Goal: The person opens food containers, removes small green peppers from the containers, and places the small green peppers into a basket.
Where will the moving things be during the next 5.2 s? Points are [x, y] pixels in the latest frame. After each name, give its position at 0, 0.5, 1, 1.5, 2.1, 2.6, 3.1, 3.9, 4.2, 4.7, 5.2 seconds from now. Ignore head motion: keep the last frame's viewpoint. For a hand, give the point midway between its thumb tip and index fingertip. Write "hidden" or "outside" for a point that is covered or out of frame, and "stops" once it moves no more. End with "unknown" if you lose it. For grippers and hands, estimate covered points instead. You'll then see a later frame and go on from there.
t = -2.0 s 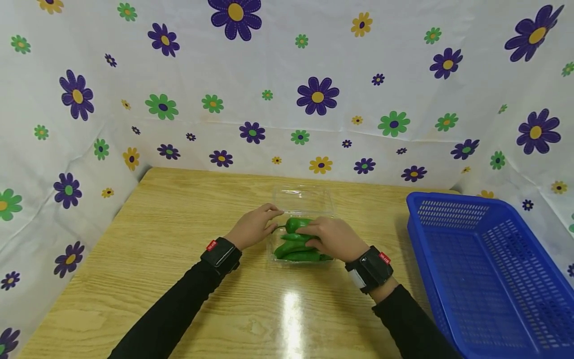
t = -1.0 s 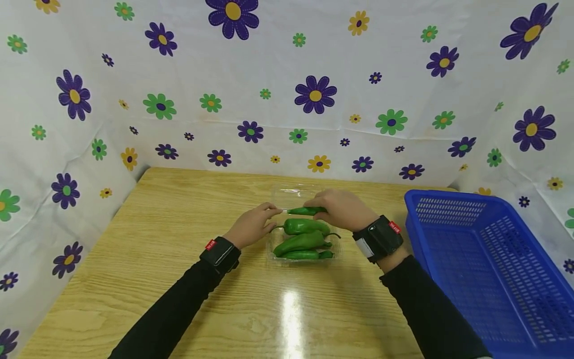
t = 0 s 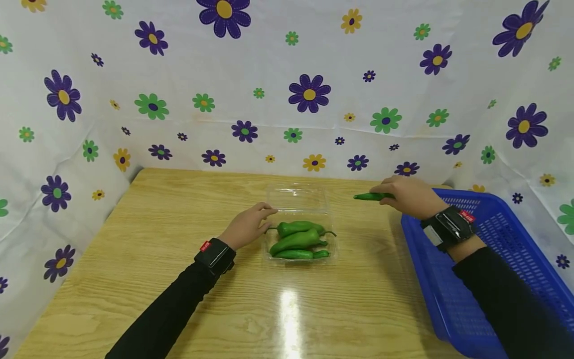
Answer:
small slender green pepper: [372, 196] [422, 201] [440, 206] [440, 217] [434, 226] [433, 228] [433, 228] stops
right hand: [361, 197] [402, 201] [422, 207] [421, 217] [416, 225] [417, 226] [418, 228] [419, 229] [421, 226] [424, 215] [407, 192]

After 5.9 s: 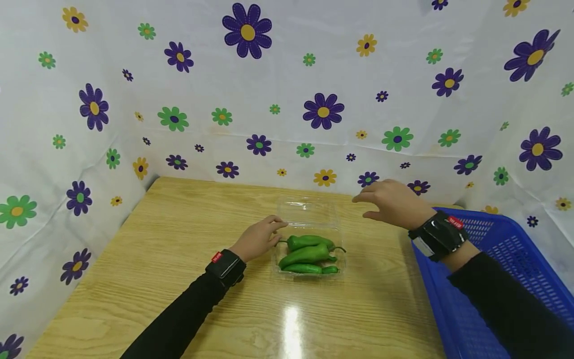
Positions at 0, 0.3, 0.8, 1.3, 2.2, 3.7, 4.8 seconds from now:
right hand: [345, 208] [318, 224] [299, 246] [293, 259] [293, 263] [292, 260] [294, 253]

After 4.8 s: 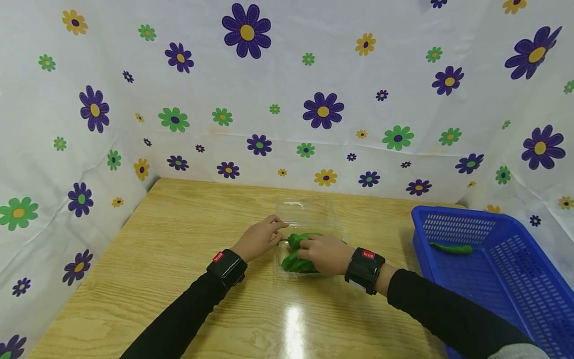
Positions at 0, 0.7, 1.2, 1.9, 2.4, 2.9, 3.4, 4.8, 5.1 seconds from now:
small slender green pepper: [304, 266] [306, 264] [310, 261] [328, 232] [376, 220] [423, 214] [453, 219] [453, 255] [452, 256]
right hand: [294, 253] [297, 251] [300, 248] [326, 229] [369, 219] [411, 214] [438, 220] [439, 254] [438, 257]

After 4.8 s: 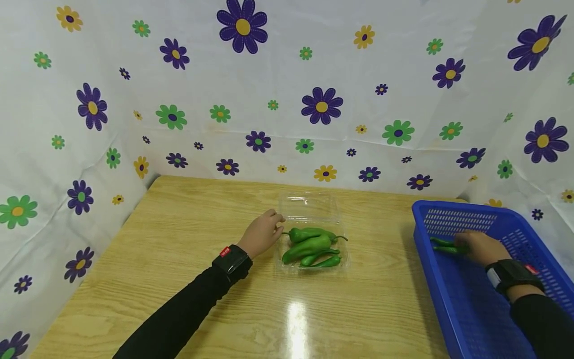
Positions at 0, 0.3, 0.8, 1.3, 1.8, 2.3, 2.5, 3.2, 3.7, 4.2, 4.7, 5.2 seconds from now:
right hand: [440, 249] [438, 252] [439, 253] [442, 255] [443, 256] [454, 245] [453, 234] [388, 213] [337, 229] [318, 247] [316, 256] [315, 259]

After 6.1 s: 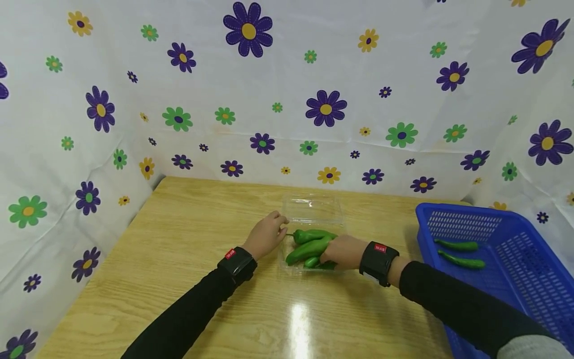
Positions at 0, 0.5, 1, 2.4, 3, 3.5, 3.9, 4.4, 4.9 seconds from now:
small curved green pepper: [329, 265] [328, 265] [327, 265] [328, 262] [329, 253] [342, 234] [365, 215] [416, 203] [461, 211]
right hand: [320, 261] [319, 263] [317, 264] [319, 261] [322, 249] [334, 231] [355, 216] [399, 205] [438, 211]

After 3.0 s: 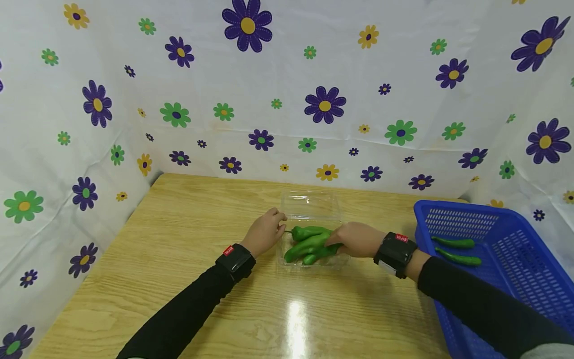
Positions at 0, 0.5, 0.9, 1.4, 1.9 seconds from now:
small curved green pepper: [327, 250] [340, 231] [363, 212] [414, 201] [459, 209]
right hand: [320, 246] [332, 228] [354, 213] [397, 203] [436, 209]

